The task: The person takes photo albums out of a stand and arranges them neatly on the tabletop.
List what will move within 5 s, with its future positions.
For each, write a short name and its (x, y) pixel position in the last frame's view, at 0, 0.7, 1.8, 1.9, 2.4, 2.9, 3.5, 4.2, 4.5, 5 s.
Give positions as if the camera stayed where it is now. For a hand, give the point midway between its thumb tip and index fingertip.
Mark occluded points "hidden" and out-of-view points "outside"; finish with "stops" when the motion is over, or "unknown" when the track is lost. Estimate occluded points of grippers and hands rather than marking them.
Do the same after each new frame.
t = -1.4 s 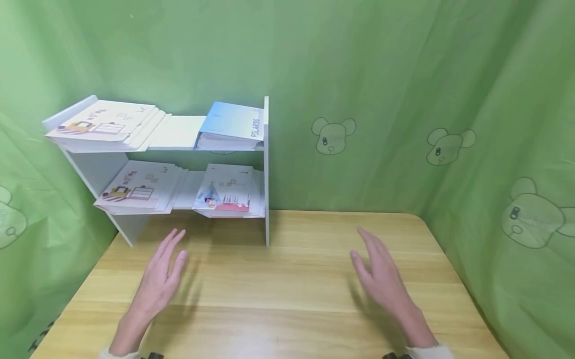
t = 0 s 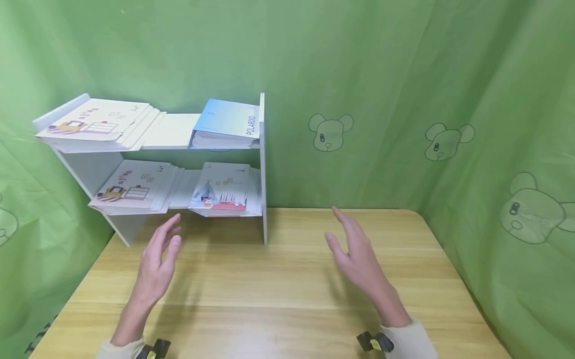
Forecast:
left hand: (195, 225) (197, 220) (200, 209) (201, 208) (203, 204) (205, 199) (204, 190) (201, 180) (199, 175) (199, 166)
right hand: (343, 218) (338, 215) (324, 207) (323, 206) (315, 201) (310, 197) (302, 188) (295, 181) (290, 177) (284, 167)

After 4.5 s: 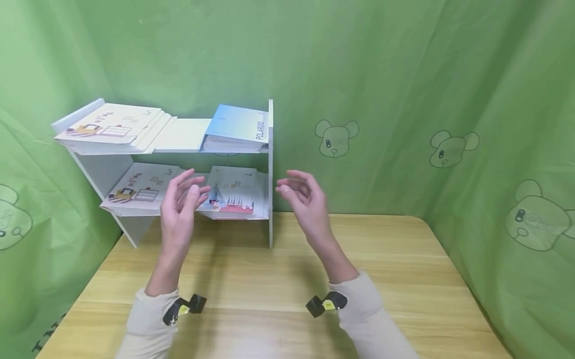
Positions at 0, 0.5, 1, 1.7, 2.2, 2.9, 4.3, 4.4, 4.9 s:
blue Polaroid photo album: (236, 127) (236, 127) (236, 127) (236, 127) (236, 127) (237, 128) (235, 133) (235, 133) (231, 139)
left hand: (210, 178) (210, 169) (211, 160) (210, 153) (212, 147) (224, 142) (218, 147) (217, 148) (216, 153)
right hand: (298, 180) (292, 171) (290, 163) (283, 154) (280, 148) (277, 147) (278, 151) (278, 153) (277, 166)

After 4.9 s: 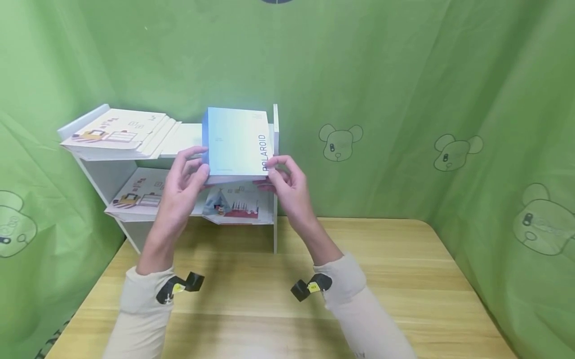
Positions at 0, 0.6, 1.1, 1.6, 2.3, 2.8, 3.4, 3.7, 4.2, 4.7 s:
blue Polaroid photo album: (236, 144) (237, 150) (239, 155) (237, 164) (239, 178) (241, 189) (246, 197) (251, 199) (260, 200) (269, 200)
left hand: (222, 158) (222, 169) (225, 176) (223, 186) (223, 200) (225, 214) (229, 223) (234, 225) (244, 225) (255, 225)
right hand: (283, 170) (284, 172) (287, 174) (285, 180) (286, 195) (287, 207) (292, 215) (296, 218) (304, 218) (313, 217)

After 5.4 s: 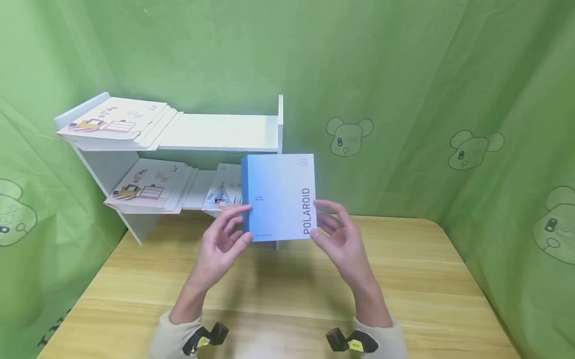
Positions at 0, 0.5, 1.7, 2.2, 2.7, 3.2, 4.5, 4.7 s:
blue Polaroid photo album: (279, 197) (289, 196) (310, 195) (320, 195) (331, 192) (340, 192) (350, 198) (350, 199)
left hand: (266, 222) (274, 221) (294, 218) (303, 218) (315, 214) (324, 213) (335, 217) (335, 218)
right hand: (327, 217) (336, 217) (356, 218) (366, 218) (378, 216) (385, 216) (394, 220) (395, 221)

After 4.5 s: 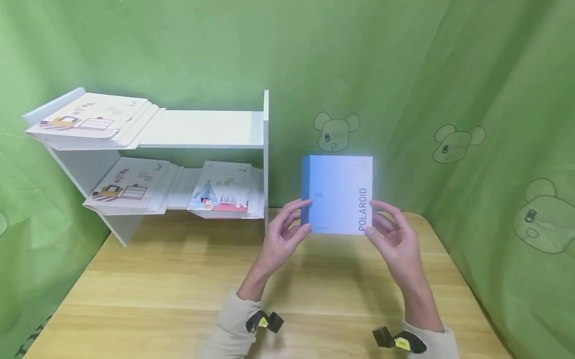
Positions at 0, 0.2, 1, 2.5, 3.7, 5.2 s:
blue Polaroid photo album: (338, 194) (338, 196) (342, 199) (355, 202) (362, 207) (360, 219)
left hand: (323, 214) (324, 215) (330, 218) (345, 219) (355, 222) (356, 230)
right hand: (382, 216) (382, 216) (385, 217) (397, 220) (402, 223) (398, 230)

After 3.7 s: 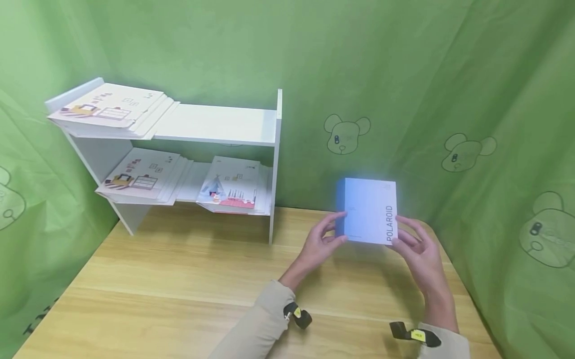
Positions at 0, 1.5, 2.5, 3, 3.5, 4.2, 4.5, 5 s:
blue Polaroid photo album: (367, 210) (364, 222) (361, 230) (362, 232) stops
left hand: (360, 224) (360, 233) (359, 238) stops
right hand: (406, 228) (402, 235) (401, 240) (400, 243) (399, 244) stops

